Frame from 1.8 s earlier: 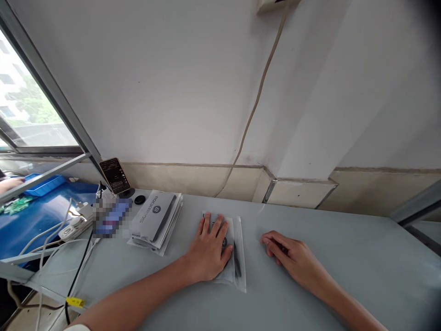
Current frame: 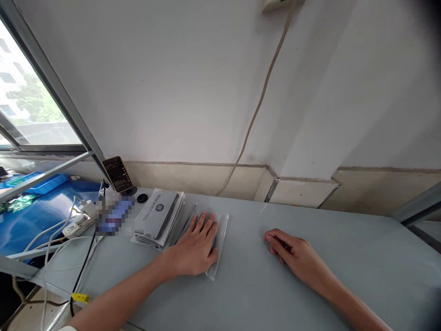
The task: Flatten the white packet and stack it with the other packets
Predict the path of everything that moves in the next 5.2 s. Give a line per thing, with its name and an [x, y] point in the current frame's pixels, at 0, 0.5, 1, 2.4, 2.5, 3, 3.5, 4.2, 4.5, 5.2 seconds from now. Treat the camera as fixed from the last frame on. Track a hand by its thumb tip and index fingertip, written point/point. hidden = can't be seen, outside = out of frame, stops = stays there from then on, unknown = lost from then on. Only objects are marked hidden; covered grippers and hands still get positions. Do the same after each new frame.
white ROCKBROS packet: [203, 240] [197, 234] [193, 233] [194, 237] [198, 239] [200, 241] [203, 244] [205, 246] [205, 246] [216, 247]
stack of white packets: [158, 218] [158, 218] [158, 218] [158, 218] [158, 218] [158, 218] [158, 218] [158, 218] [167, 218] [186, 219]
left hand: [217, 249]/[220, 223] [209, 238]/[212, 217] [211, 233]/[208, 216] [215, 240]/[214, 223] [218, 243]/[216, 224] [214, 241]/[213, 220] [213, 234]/[214, 223] [183, 202]/[187, 194] unknown
right hand: [267, 238]/[265, 245] [268, 237]/[266, 245] [268, 237]/[267, 246] [269, 238]/[264, 241] [269, 238]/[264, 242] [268, 239]/[264, 244] [267, 240]/[265, 245] [265, 242]/[264, 252] [254, 253]/[250, 257] [224, 262]/[218, 238]

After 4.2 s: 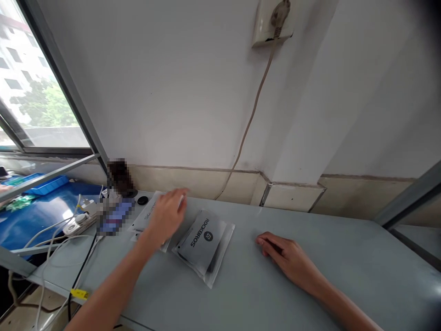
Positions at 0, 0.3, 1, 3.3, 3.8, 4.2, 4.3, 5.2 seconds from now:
white ROCKBROS packet: [205, 243] [205, 243] [214, 244] hidden hidden hidden hidden hidden
stack of white packets: [157, 221] [166, 221] [185, 221] [241, 224] [242, 245] [237, 242] [240, 223] [255, 232]
right hand: [259, 239]/[259, 249] [250, 249]/[246, 254] [222, 257]/[216, 236] [233, 247]/[241, 225] [250, 249]/[251, 221] [246, 243]/[248, 223] [243, 247]/[248, 223] [268, 223]/[261, 238]

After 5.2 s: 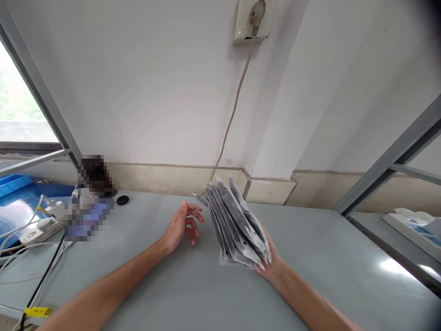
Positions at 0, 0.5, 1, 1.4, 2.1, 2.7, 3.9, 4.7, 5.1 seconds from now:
stack of white packets: [236, 226] [223, 223] [194, 218] [213, 213] [220, 217] [219, 225] [213, 227] stops
left hand: [187, 200]/[202, 212] [209, 230]/[211, 207] [187, 199]/[200, 211] [206, 224]/[192, 204] [216, 250]/[208, 210] [206, 217]/[206, 208] [195, 204]/[192, 197] unknown
right hand: [246, 216]/[241, 231] [225, 228]/[234, 211] [242, 214]/[228, 211] [220, 242]/[229, 207] [217, 243]/[223, 223] [229, 218]/[227, 213] [232, 215]/[228, 212] [234, 216]/[227, 212] [231, 217]/[223, 211]

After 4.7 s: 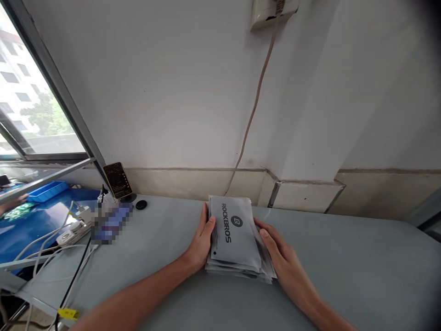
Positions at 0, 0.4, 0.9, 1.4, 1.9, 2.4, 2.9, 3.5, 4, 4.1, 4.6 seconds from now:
stack of white packets: [236, 236] [236, 236] [235, 235] [235, 235] [234, 235] [233, 235] [233, 235] [228, 235] stops

